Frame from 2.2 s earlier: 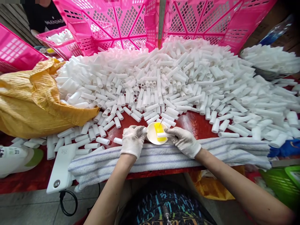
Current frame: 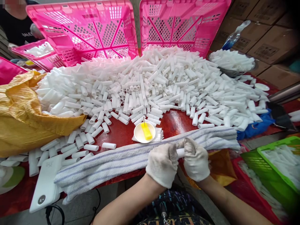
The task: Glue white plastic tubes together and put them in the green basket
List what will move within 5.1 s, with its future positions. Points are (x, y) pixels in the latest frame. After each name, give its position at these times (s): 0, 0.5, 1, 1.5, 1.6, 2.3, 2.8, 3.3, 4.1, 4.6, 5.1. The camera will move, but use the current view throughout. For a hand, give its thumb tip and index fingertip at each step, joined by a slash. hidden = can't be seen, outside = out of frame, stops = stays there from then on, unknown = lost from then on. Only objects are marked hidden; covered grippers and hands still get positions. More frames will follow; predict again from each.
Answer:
white plastic tube: (109, 146) (112, 144) (128, 133) (130, 135) (129, 134) (131, 137) (144, 143) (152, 146) (159, 156) hidden hidden
white plastic tube: hidden hidden (169, 115) (150, 130) (149, 131) (150, 134) (158, 135) (161, 136) (164, 156) hidden hidden
left hand: (177, 146)/(178, 154) (111, 145)/(114, 140) (130, 133)/(128, 129) (132, 135)/(132, 130) (132, 134)/(130, 130) (135, 136)/(133, 133) (148, 145)/(149, 139) (154, 149)/(154, 138) (159, 141)/(160, 158) (107, 133)/(110, 126) (128, 133)/(133, 124)

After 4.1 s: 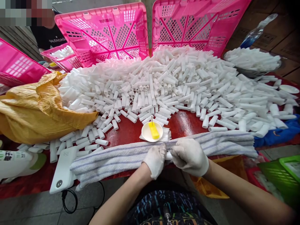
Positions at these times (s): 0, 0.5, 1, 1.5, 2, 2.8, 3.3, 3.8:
white plastic tube: hidden hidden (138, 126) (137, 129) (139, 130) (135, 134) (137, 135) (150, 139)
white plastic tube: hidden hidden (163, 122) (154, 126) (157, 128) (158, 133) (157, 137) (164, 135)
left hand: (166, 141)/(166, 158) (116, 130)/(119, 124) (136, 131)/(140, 123) (136, 132)/(135, 127) (139, 133)/(140, 128) (139, 133)/(136, 131) (143, 135)/(139, 132) (157, 139)/(155, 134)

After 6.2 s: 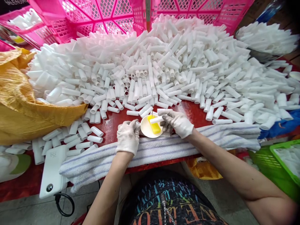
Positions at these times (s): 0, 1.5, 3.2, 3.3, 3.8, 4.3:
white plastic tube: (137, 125) (150, 136) hidden hidden hidden hidden
white plastic tube: (157, 119) (166, 130) hidden hidden hidden hidden
white plastic tube: (133, 113) (133, 113) (133, 123) (136, 123) (135, 124) (138, 125)
white plastic tube: hidden hidden (178, 111) (170, 119) (158, 123) (157, 127)
left hand: (138, 126)/(137, 122) (156, 137)/(153, 130) (135, 124)/(135, 119) (138, 125)/(139, 120) (138, 124)/(137, 119) (141, 126)/(139, 121)
right hand: (162, 116)/(160, 114) (172, 122)/(171, 123) (173, 106)/(173, 103) (170, 114)/(172, 110) (161, 123)/(156, 116) (161, 128)/(159, 124)

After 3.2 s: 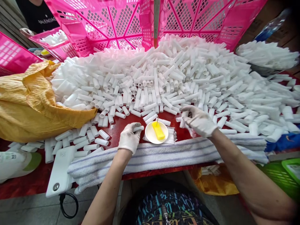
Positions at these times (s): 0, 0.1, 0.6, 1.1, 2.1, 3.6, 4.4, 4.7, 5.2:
white plastic tube: (138, 128) (140, 128) (140, 129) (142, 130) (157, 143) hidden hidden hidden hidden
white plastic tube: (182, 119) (174, 126) (162, 129) (161, 133) (171, 139) hidden hidden hidden hidden
white plastic tube: hidden hidden hidden hidden hidden (136, 124) (140, 135) stops
white plastic tube: (164, 122) (164, 122) (164, 122) (164, 122) (164, 122) (166, 119) (161, 133) (161, 133) (163, 139)
left hand: (140, 129)/(140, 125) (142, 131)/(144, 125) (143, 130)/(142, 124) (145, 131)/(143, 127) (165, 146)/(159, 138) (136, 129)/(136, 123) (142, 137)/(142, 132) (143, 137)/(141, 131) (146, 138)/(142, 132)
right hand: (177, 114)/(176, 111) (174, 122)/(176, 118) (165, 129)/(160, 122) (165, 134)/(163, 131) (175, 132)/(175, 136) (168, 119)/(166, 115) (165, 136)/(163, 130) (166, 133)/(163, 132) (167, 142)/(169, 139)

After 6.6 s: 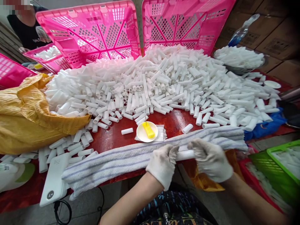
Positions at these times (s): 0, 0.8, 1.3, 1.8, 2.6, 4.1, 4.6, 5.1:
white plastic tube: (127, 131) (132, 132) (132, 131) (128, 133) (132, 137) (198, 162) hidden hidden
white plastic tube: hidden (165, 107) (153, 125) (150, 129) (152, 135) (204, 161) hidden hidden
white plastic tube: hidden hidden hidden hidden hidden (175, 129) (175, 129) (165, 129)
left hand: (172, 145)/(174, 152) (132, 133)/(132, 130) (132, 132)/(132, 128) (132, 131)/(129, 127) (138, 137)/(132, 134) (200, 153)/(198, 161) (114, 114)/(113, 108) (124, 128)/(125, 121)
right hand: (192, 145)/(190, 152) (161, 102)/(161, 101) (156, 120)/(155, 122) (153, 129)/(151, 124) (155, 136)/(156, 135) (208, 146)/(203, 158) (177, 129)/(177, 125) unknown

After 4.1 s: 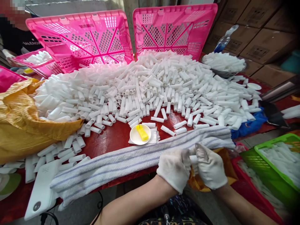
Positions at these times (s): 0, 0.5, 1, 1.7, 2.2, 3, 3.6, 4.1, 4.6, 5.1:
white plastic tube: hidden hidden (115, 129) (127, 139) (127, 139) (128, 137) (146, 154) hidden hidden hidden
white plastic tube: (168, 131) (168, 131) (158, 131) (144, 131) (143, 135) (148, 135) (150, 152) hidden hidden hidden
white plastic tube: hidden hidden hidden hidden hidden hidden (115, 140) (118, 136) (121, 139) (124, 134)
white plastic tube: hidden hidden hidden hidden hidden hidden hidden hidden (165, 121) (144, 130)
left hand: (189, 152)/(189, 159) (108, 117)/(106, 111) (117, 130)/(119, 123) (128, 140)/(128, 136) (128, 140)/(127, 137) (131, 137)/(128, 131) (147, 140)/(147, 158) (124, 140)/(124, 135) (122, 140)/(121, 136) (129, 133)/(127, 132)
right hand: (197, 145)/(194, 157) (169, 130)/(169, 126) unknown

